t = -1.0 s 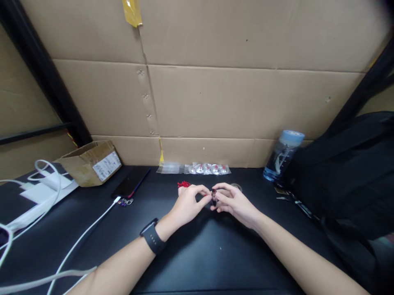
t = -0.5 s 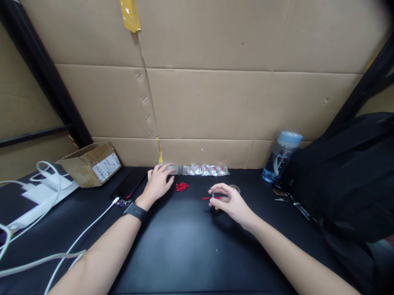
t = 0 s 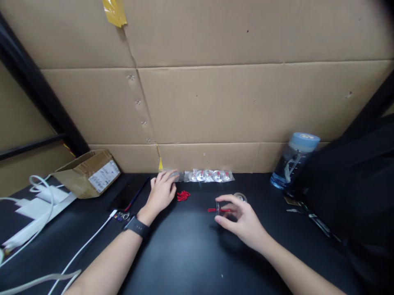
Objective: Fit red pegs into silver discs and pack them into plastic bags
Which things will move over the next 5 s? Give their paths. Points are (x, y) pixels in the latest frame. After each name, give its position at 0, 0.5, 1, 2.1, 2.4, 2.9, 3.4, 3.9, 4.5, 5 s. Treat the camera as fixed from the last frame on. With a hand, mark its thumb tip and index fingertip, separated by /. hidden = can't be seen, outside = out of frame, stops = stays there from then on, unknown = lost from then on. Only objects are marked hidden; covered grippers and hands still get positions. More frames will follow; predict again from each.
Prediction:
pair of silver discs with red pegs: (218, 210) (222, 208) (225, 201) (225, 209) (227, 207) (230, 219) (223, 214) (217, 207) (215, 202) (214, 202)
clear plastic bag: hidden (173, 175) (177, 175) (213, 206) (209, 205) (216, 204) (215, 204) (212, 203) (211, 203) (213, 210)
left hand: (173, 184)/(180, 177) (172, 186)/(179, 178) (170, 179)/(175, 173) (207, 228)/(216, 225) (209, 232)/(220, 224) (209, 231)/(222, 221) (208, 232)/(222, 224) (208, 232)/(221, 222) (208, 233)/(220, 222) (207, 235)/(216, 232)
right hand: (217, 218)/(217, 202) (220, 215)/(219, 201) (225, 209)/(223, 195) (226, 216)/(222, 207) (228, 216)/(224, 207) (229, 228)/(232, 223) (224, 223)/(225, 218) (223, 209)/(223, 207) (219, 210)/(218, 206) (219, 209)/(218, 205)

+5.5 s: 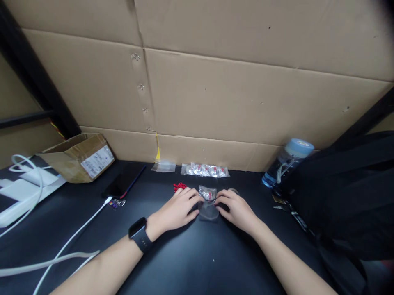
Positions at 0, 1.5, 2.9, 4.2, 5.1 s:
pair of silver discs with red pegs: (208, 194) (211, 203) (215, 180) (206, 179) (206, 179)
clear plastic bag: (208, 203) (211, 203) (214, 180) (206, 180) (206, 180)
silver disc: hidden hidden hidden (233, 194) (216, 192)
red peg: hidden hidden hidden (180, 188) (192, 191)
left hand: (198, 210)/(205, 203) (203, 205)/(210, 201) (183, 186)/(188, 179) (180, 191)/(182, 189) (193, 188)/(192, 191)
right hand: (220, 207)/(215, 206) (216, 209)/(211, 201) (219, 184)/(219, 172) (233, 202)/(229, 192) (214, 201)/(213, 188)

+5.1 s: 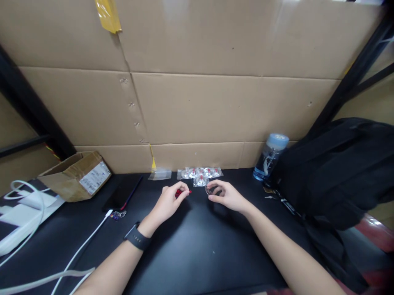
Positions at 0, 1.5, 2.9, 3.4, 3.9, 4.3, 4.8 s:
silver disc: (209, 190) (198, 198) (198, 198) (198, 197) (198, 199) (201, 200) (195, 201)
red peg: (188, 193) (195, 199) (196, 199) (195, 199) (194, 199) (198, 198) (202, 198)
left hand: (189, 190)/(189, 193) (193, 198)/(192, 199) (193, 199)/(194, 197) (193, 199)/(193, 198) (193, 197)/(194, 200) (194, 204)/(196, 204) (196, 210)/(200, 194)
right hand: (209, 198)/(208, 187) (198, 210)/(200, 192) (198, 210)/(202, 197) (198, 206)/(201, 194) (203, 194)/(199, 197) (203, 198)/(201, 202) (208, 193)/(206, 196)

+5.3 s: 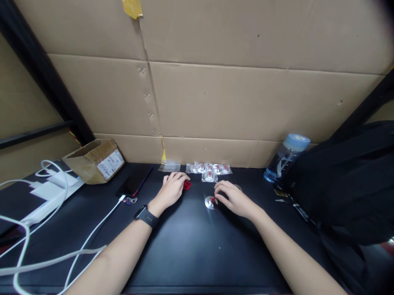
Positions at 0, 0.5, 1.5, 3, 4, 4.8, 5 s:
silver disc: (238, 188) (235, 189) (227, 186) (209, 191) (204, 194) (206, 198) (208, 197)
red peg: hidden hidden (200, 188) (205, 192) (199, 192) (203, 196) (204, 197)
left hand: (181, 183)/(190, 181) (190, 185)/(194, 184) (199, 188)/(199, 187) (204, 191)/(205, 190) (200, 192)/(200, 194) (206, 197)/(206, 197) (192, 183)/(194, 183)
right hand: (217, 195)/(217, 197) (234, 195)/(233, 191) (226, 191)/(226, 186) (213, 193)/(210, 196) (213, 199)/(212, 201) (206, 204)/(205, 192) (208, 204)/(206, 192)

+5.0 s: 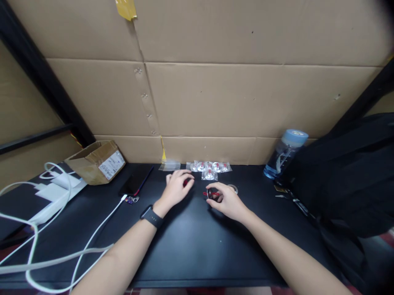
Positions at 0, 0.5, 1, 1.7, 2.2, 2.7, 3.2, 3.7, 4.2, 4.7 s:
silver disc: (209, 194) (213, 188) (221, 184) (225, 197) (225, 202) (215, 199) (212, 187) (211, 185) (209, 187) (211, 189)
red peg: (214, 195) (218, 189) (226, 184) (228, 196) (223, 197) (218, 197) (213, 186) hidden hidden hidden
silver disc: (207, 194) (211, 188) (220, 184) (223, 198) (224, 203) (214, 200) (211, 188) (211, 186) (209, 188) (211, 190)
clear plastic bag: hidden (172, 167) (185, 167) (212, 191) (211, 194) (210, 193) (211, 194) (212, 193) (208, 188) (211, 188)
left hand: (192, 181)/(194, 181) (177, 176)/(179, 174) (184, 174)/(186, 171) (212, 214)/(220, 207) (208, 215)/(220, 208) (207, 219)/(219, 210) (209, 220)/(220, 210) (204, 209)/(210, 194) (201, 190)/(201, 186) (205, 194)/(209, 182)
right hand: (208, 201)/(206, 190) (212, 195)/(210, 185) (219, 188)/(217, 177) (222, 203)/(219, 197) (222, 212)/(225, 205) (217, 205)/(219, 199) (216, 189)/(216, 186) (225, 198)/(214, 195) (217, 188)/(218, 192) (215, 194)/(212, 189)

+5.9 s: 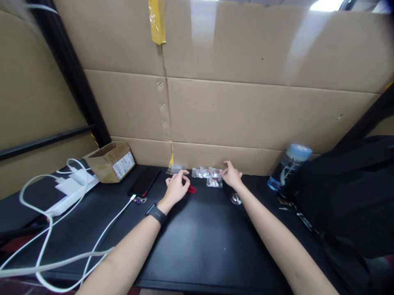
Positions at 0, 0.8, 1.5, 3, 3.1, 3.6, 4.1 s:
silver disc: (236, 198) (235, 196) (226, 195) (218, 194) stops
red peg: hidden hidden (202, 188) (213, 196) stops
left hand: (188, 180)/(189, 174) (192, 187)/(192, 191) (200, 186)/(200, 188) (214, 197)/(213, 194) (213, 197)/(211, 189) (211, 197)/(210, 189) (213, 196)/(209, 193)
right hand: (221, 174)/(222, 164) (234, 201)/(232, 193) (224, 202)/(222, 193) (219, 202)/(219, 187) (218, 203)/(218, 188) (215, 206)/(217, 191) (218, 197)/(220, 191)

